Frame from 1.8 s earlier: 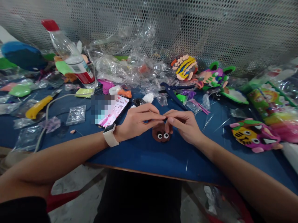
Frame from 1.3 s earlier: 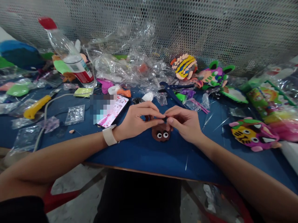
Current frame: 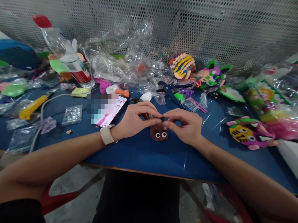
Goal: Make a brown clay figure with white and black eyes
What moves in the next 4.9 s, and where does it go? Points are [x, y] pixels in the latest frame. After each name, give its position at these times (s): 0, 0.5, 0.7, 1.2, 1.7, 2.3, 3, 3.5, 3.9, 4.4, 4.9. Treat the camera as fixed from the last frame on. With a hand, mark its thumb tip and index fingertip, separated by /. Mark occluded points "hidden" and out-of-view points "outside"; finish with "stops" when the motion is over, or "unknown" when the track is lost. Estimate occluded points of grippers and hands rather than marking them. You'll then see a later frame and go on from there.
left hand: [163, 122]/[162, 118] [164, 121]/[163, 117] [163, 120]/[162, 117] [162, 119]/[162, 117] [162, 121]/[164, 120] [165, 130]/[161, 127] [164, 126]/[162, 125] [165, 130]/[163, 127] [166, 123]/[155, 121] [157, 114]/[159, 113] [156, 117]/[159, 116]
right hand: [163, 123]/[162, 118] [165, 118]/[163, 119] [164, 120]/[162, 118] [165, 118]/[163, 118] [163, 120]/[162, 118] [161, 124]/[161, 126] [163, 122]/[161, 124] [163, 123]/[161, 126] [162, 121]/[158, 119] [165, 119]/[162, 116] [162, 117]/[160, 118]

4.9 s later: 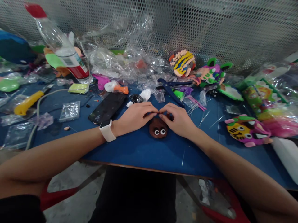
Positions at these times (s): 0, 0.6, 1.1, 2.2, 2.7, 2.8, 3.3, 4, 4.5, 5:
black clay in plastic wrapper: [136, 98] [136, 98] [136, 98] [146, 101] [154, 109] [154, 110] [153, 113] [155, 123] [156, 114] [153, 117]
left hand: [155, 114]/[158, 114] [157, 118]/[153, 117] [156, 115]/[158, 110] [147, 106]/[147, 99] [158, 115]/[157, 104] [159, 116]/[158, 105] [160, 120]/[162, 104] [164, 134]/[168, 113] [159, 119]/[163, 109] [161, 122]/[166, 109]
right hand: [161, 115]/[159, 115] [160, 114]/[159, 114] [160, 115]/[158, 111] [162, 112]/[159, 112] [167, 108]/[162, 109] [168, 108]/[161, 109] [162, 115]/[157, 112] [157, 129]/[158, 124] [167, 112]/[164, 111] [163, 118]/[159, 113]

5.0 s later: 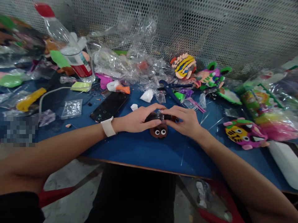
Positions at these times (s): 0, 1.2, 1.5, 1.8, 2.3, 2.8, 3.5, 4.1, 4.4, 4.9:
black clay in plastic wrapper: [156, 116] [155, 112] [158, 109] [152, 106] [153, 106] [154, 107] [151, 115] [142, 100] [139, 99] [135, 96]
black clay strip: [171, 118] [173, 111] [182, 104] [181, 107] [179, 113] [178, 116] [170, 122] hidden hidden hidden
left hand: [162, 122]/[167, 110] [160, 117]/[160, 113] [161, 114]/[161, 111] [158, 110]/[158, 104] [158, 110]/[158, 104] [158, 112]/[161, 102] [158, 118]/[162, 107] [148, 99]/[142, 99] [144, 98]/[140, 81] [117, 102]/[125, 86]
right hand: [164, 119]/[160, 113] [168, 112]/[164, 110] [180, 101]/[177, 101] [192, 92]/[189, 101] [170, 109]/[164, 103] [167, 113]/[159, 106] [160, 121]/[155, 123] [180, 108]/[183, 123] [172, 108]/[173, 117] [161, 117]/[153, 114]

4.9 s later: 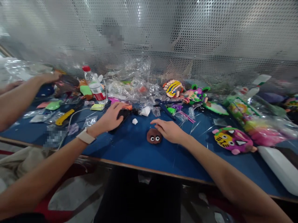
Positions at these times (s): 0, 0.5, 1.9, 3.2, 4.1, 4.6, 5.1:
left hand: [124, 116]/[129, 105] [114, 125]/[112, 113] [115, 121]/[113, 116] [116, 110]/[121, 112] [114, 113]/[119, 110] [114, 115]/[120, 113] [114, 119]/[121, 122]

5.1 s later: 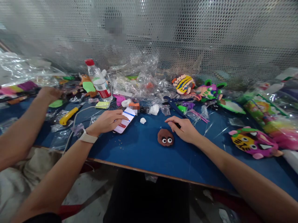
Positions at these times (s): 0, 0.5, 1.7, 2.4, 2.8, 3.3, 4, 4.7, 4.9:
left hand: [121, 119]/[128, 121] [120, 117]/[126, 120] [131, 121]/[123, 103] [123, 122]/[119, 108] [115, 133]/[114, 125] [114, 122]/[116, 128] [118, 131]/[115, 125] [117, 129]/[117, 130] [114, 126]/[114, 125]
right hand: [169, 123]/[164, 122] [169, 122]/[165, 123] [169, 123]/[166, 125] [169, 123]/[165, 125] [168, 124]/[165, 126] [168, 124]/[165, 127] [168, 124]/[165, 129] stops

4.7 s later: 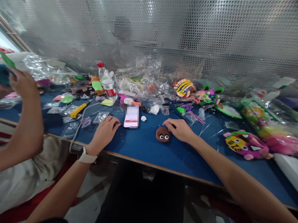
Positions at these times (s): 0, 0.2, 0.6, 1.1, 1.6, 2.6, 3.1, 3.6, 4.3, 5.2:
black clay strip: [174, 126] [173, 126] [173, 126] [173, 127] [173, 127] [174, 127] [169, 119] [165, 111] stops
left hand: [119, 123]/[120, 125] [117, 121]/[117, 120] [125, 138]/[121, 142] [100, 155]/[94, 161] [140, 116]/[128, 105] [138, 112]/[135, 103] [171, 121]/[170, 116] [166, 115]/[165, 112] [168, 118]/[168, 113] [165, 114]/[166, 112]

